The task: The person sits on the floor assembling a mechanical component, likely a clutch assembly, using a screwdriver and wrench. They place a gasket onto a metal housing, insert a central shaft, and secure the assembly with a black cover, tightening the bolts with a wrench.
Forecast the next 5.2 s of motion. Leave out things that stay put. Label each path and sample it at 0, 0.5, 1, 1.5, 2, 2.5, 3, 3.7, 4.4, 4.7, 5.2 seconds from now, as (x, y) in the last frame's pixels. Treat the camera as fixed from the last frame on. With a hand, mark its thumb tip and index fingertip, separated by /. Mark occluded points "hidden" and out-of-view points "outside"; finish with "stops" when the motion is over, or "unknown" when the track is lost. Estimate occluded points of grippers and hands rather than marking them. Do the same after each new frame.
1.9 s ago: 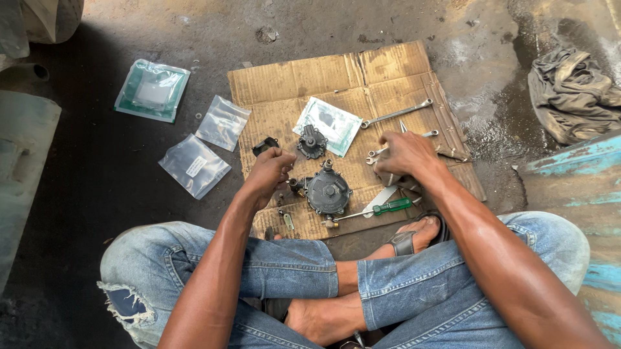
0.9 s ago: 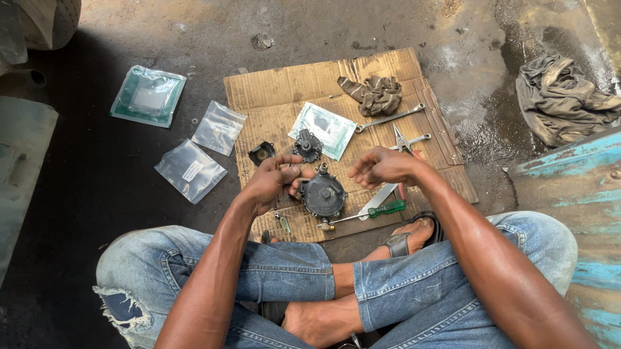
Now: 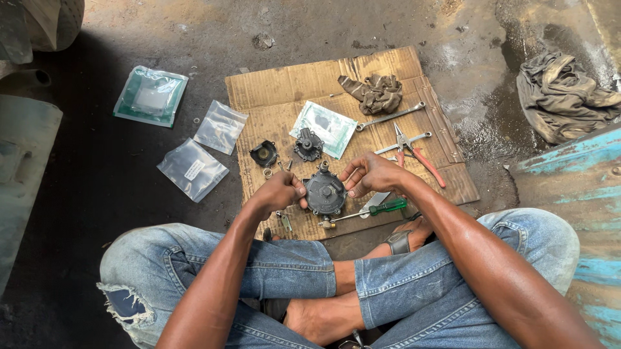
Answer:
left hand: (305, 188)/(302, 192) (307, 192)/(297, 196) (307, 193)/(300, 190) (298, 196)/(302, 192) (298, 197)/(296, 189) (297, 196)/(303, 188) (302, 195)/(305, 191) (302, 198)/(296, 196) (301, 198)/(294, 198) (295, 197)/(297, 193) (295, 195)/(302, 189)
right hand: (354, 198)/(343, 182) (347, 196)/(343, 182) (348, 194)/(345, 190) (351, 194)/(355, 190) (350, 195)/(349, 187) (350, 194)/(350, 186) (343, 195)/(351, 188) (348, 195)/(347, 186) (348, 198)/(350, 188) (349, 198)/(352, 190) (349, 193)/(355, 190)

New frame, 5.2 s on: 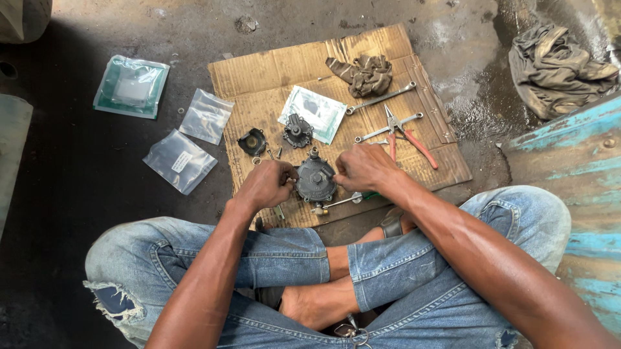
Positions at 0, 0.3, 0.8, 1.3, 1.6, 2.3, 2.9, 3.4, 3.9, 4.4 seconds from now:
left hand: (288, 183)/(294, 177) (288, 185)/(293, 181) (288, 188)/(290, 174) (287, 142)/(299, 149) (273, 132)/(301, 144) (289, 152)/(294, 144) (301, 155)/(306, 157) (306, 153)/(302, 161) (313, 161)/(306, 161) (307, 167)/(309, 160)
right hand: (342, 179)/(348, 175) (344, 176)/(333, 163) (346, 178)/(322, 156) (322, 170)/(319, 157) (309, 172)/(304, 157) (330, 140)/(324, 142) (339, 170)/(336, 167) (338, 203)/(335, 198) (334, 202)/(332, 194) (323, 202)/(340, 191)

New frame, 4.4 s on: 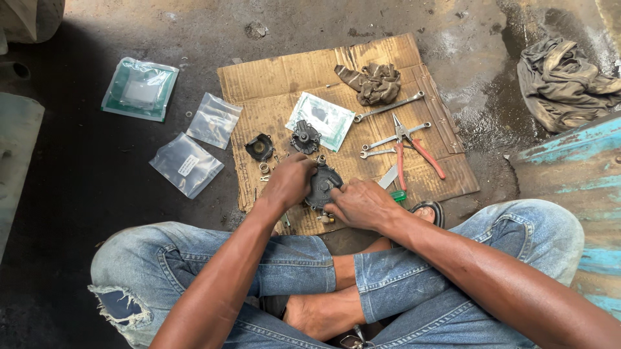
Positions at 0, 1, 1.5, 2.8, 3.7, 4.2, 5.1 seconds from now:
round metal housing with dark cover: (323, 187) (327, 174) stops
left hand: (312, 173)/(314, 166) (304, 175)/(311, 171) (303, 176)/(312, 172) (322, 205)/(311, 148) (318, 208)/(304, 144) stops
right hand: (328, 209)/(345, 198) (344, 168)/(352, 163) (343, 162)/(356, 163) (341, 186)/(340, 177) (339, 181)/(343, 177) (344, 186)/(351, 180) (333, 174)/(360, 176)

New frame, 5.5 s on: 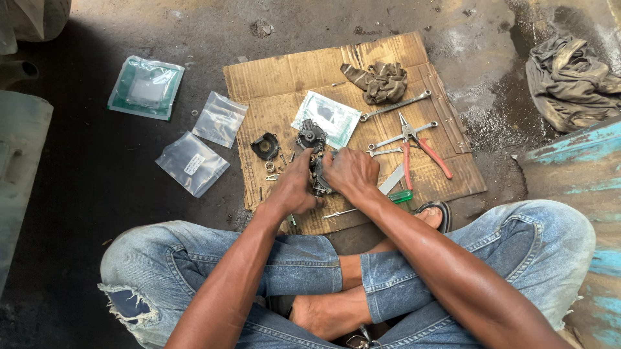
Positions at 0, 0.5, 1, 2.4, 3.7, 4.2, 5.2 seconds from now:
right hand: (325, 154)/(343, 173) (328, 155)/(336, 169) (322, 148)/(343, 160) (348, 182)/(357, 183) (344, 187)/(357, 188) (385, 155)/(379, 148) (379, 157)/(371, 144)

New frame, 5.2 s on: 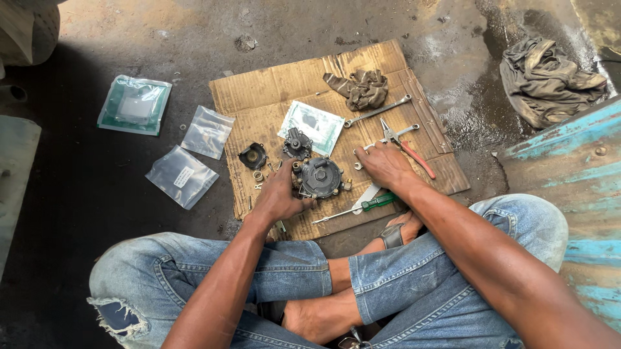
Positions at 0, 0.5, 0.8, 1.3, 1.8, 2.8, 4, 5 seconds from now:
small open-ended wrench: (363, 164) (362, 152) (352, 159) (356, 168) (352, 153) (355, 167) (345, 192) (350, 154)
right hand: (367, 161)/(358, 149) (363, 147)/(372, 118) (350, 157)/(345, 133) (351, 159)/(347, 146) (352, 141)/(358, 127) (361, 158)/(366, 149) (352, 205)/(349, 192) (342, 151)/(353, 139)

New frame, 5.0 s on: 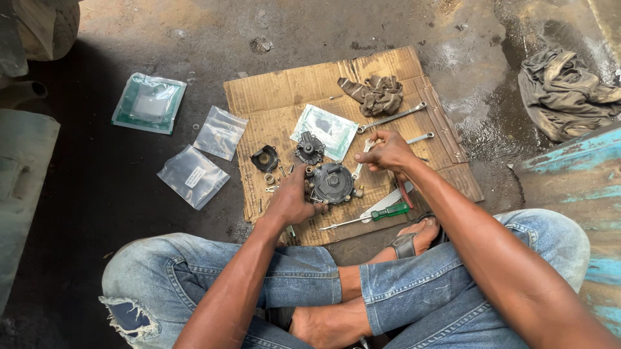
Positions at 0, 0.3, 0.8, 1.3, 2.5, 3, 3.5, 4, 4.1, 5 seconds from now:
round metal housing with dark cover: (332, 183) (332, 183) (332, 180) (320, 188) (332, 181) stops
small open-ended wrench: (362, 160) (363, 160) (364, 177) hidden (366, 164) (364, 174) (366, 163) (368, 151) (377, 156) hidden
right hand: (353, 156)/(364, 144) (351, 162)/(365, 143) (364, 174)/(383, 167) (315, 180)/(320, 174) (362, 149)/(375, 142) (362, 171)/(383, 176) (329, 202)/(333, 192) (363, 124)/(363, 132) (366, 141)/(367, 140) (353, 170)/(362, 173)

